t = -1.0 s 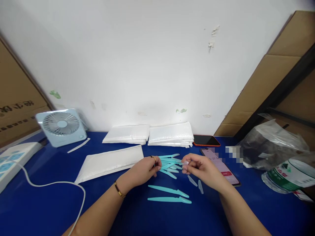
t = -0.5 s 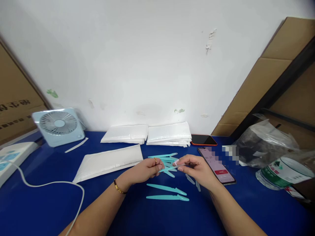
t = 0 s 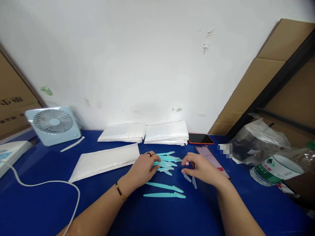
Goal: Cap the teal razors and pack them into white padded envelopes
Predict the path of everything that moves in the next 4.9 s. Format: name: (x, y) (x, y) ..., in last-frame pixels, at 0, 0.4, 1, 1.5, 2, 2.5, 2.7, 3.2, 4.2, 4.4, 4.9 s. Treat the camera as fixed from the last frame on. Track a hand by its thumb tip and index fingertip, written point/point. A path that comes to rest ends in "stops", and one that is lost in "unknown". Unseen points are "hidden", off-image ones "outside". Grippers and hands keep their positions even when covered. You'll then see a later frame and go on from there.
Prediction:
teal razor: (165, 187) (167, 179) (166, 170) hidden hidden hidden hidden hidden hidden hidden hidden
teal razor: (164, 195) (164, 195) (164, 195) (171, 196) (167, 163) (165, 164) (165, 164) (163, 164) (162, 165) (162, 169) hidden
clear razor cap: (187, 177) (182, 169) (173, 170) hidden hidden hidden hidden hidden hidden hidden hidden
clear razor cap: (194, 183) (194, 183) (194, 183) (191, 182) (182, 161) (177, 162) (175, 163) (174, 163) (173, 165) (170, 168) hidden
left hand: (160, 167)/(161, 165) (160, 177)/(159, 178) (157, 168)/(156, 170) (166, 200)/(163, 193) (160, 165)/(158, 168) (158, 167)/(155, 168) (158, 167)/(154, 168) (155, 167)/(152, 167) (153, 168)/(152, 168) (155, 170)/(154, 171) (159, 180)/(157, 153)
right hand: (183, 173)/(182, 168) (183, 172)/(183, 172) (175, 170)/(173, 171) (197, 185)/(193, 181) (186, 164)/(187, 164) (181, 166)/(180, 169) (180, 167)/(180, 170) (181, 166)/(181, 170) (179, 168)/(178, 172) (175, 171)/(175, 175) (170, 181)/(170, 150)

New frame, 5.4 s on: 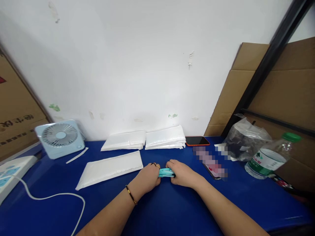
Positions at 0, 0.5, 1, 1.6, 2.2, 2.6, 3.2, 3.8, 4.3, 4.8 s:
white padded envelope: (111, 168) (111, 168) (111, 168) (111, 168) (111, 168) (125, 171) (133, 177) (140, 177) (148, 173) (157, 171)
bunch of teal razors: (166, 172) (160, 161) (147, 192) (160, 164) (189, 187) (187, 168) (202, 165) (196, 166) (197, 168) (190, 156)
left hand: (161, 178)/(160, 173) (164, 166)/(162, 163) unknown
right hand: (173, 177)/(168, 172) (161, 165)/(155, 145) (145, 161)/(147, 161) (159, 148)/(161, 150) (187, 155)/(184, 157) (175, 157)/(176, 155) (193, 148)/(192, 147) (187, 149)/(184, 154) (186, 151)/(183, 157) (168, 148)/(165, 148)

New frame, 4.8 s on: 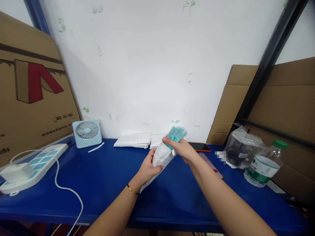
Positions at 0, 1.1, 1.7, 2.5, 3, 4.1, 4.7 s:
white padded envelope: (157, 163) (157, 168) (160, 185) (161, 185) (159, 181) (169, 132) (172, 131)
white padded envelope: (133, 139) (133, 139) (133, 139) (133, 139) (133, 139) (133, 139) (141, 142)
left hand: (163, 167)/(161, 151) (150, 165)/(162, 153) (158, 220)/(159, 221) (152, 212)/(155, 202) (161, 214)/(164, 208) (134, 188)/(134, 174) (134, 170)/(144, 164)
right hand: (166, 139)/(164, 141) (171, 179)/(172, 181) (178, 213)/(175, 213) (176, 202)/(176, 200) (165, 227)/(164, 207) (153, 138)/(154, 132) (151, 132)/(149, 133)

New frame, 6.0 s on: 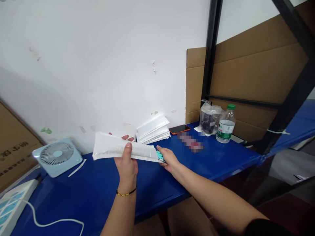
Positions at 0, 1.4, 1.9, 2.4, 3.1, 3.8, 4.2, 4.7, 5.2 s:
white padded envelope: (125, 148) (121, 151) (102, 148) (104, 161) (107, 177) stops
bunch of teal razors: (160, 156) (157, 162) stops
teal razor: hidden hidden (147, 149) (155, 151) (148, 144) (144, 141) stops
teal razor: hidden hidden hidden hidden (157, 155) (152, 152) (153, 150) (153, 150) hidden
teal razor: hidden hidden hidden hidden hidden (159, 158) (160, 156) (155, 152) hidden
left hand: (131, 143)/(116, 136) (110, 149)/(109, 138) (101, 144)/(104, 136) unknown
right hand: (157, 146)/(158, 152) (157, 152)/(154, 149) (161, 152)/(161, 152) (169, 155)/(169, 155) (166, 148)/(167, 146) (169, 148)/(170, 147) (169, 154)/(169, 153) (167, 146)/(168, 146) (166, 155)/(166, 153)

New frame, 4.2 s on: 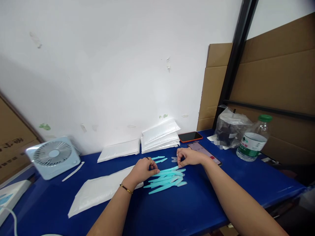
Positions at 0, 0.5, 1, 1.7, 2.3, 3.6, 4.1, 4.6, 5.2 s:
teal razor: (168, 170) (162, 163) hidden hidden hidden hidden hidden hidden hidden
teal razor: hidden hidden hidden hidden hidden (169, 179) (166, 170) hidden hidden
clear razor cap: (177, 167) (176, 161) hidden hidden hidden hidden hidden hidden hidden
left hand: (159, 171)/(157, 171) (153, 165)/(152, 167) (160, 174)/(158, 174) (162, 178)/(159, 177) (159, 173)/(157, 170) (160, 177)/(158, 175) (157, 170)/(155, 171) (163, 179)/(160, 176) (163, 182)/(160, 178)
right hand: (179, 169)/(179, 167) (177, 158)/(178, 158) (175, 169)/(175, 167) (178, 176)/(178, 172) (177, 172)/(178, 169) (177, 172)/(178, 169) (176, 171)/(177, 170) (181, 177)/(181, 174) (176, 178)/(176, 173)

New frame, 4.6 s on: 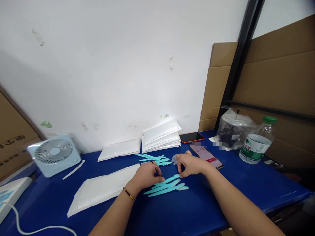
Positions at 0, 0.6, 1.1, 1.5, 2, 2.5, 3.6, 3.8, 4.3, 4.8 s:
teal razor: (163, 187) (164, 186) (166, 179) hidden hidden hidden hidden hidden hidden hidden
teal razor: hidden hidden (170, 187) (171, 187) (163, 169) hidden hidden hidden hidden hidden
teal razor: (167, 191) (167, 191) (167, 191) (167, 191) (167, 191) (168, 177) hidden hidden hidden hidden
teal razor: hidden hidden hidden hidden hidden hidden (166, 168) (164, 161) (162, 155) (164, 156)
clear razor cap: hidden hidden hidden hidden hidden hidden (177, 157) (177, 154) (175, 149) (174, 153)
left hand: (164, 180)/(160, 176) (164, 183)/(160, 179) (161, 179)/(160, 180) (165, 187)/(161, 179) (158, 173)/(156, 172) (161, 177)/(158, 178) (161, 169)/(162, 169) (156, 161)/(158, 163) (154, 156)/(157, 163) (156, 157)/(158, 164)
right hand: (181, 178)/(182, 175) (177, 179)/(177, 174) (175, 180)/(176, 176) (178, 173)/(180, 170) (178, 169)/(180, 165) (180, 179)/(183, 176) (181, 158)/(179, 158) (179, 154)/(178, 155) (179, 149)/(176, 150) (175, 153)/(173, 154)

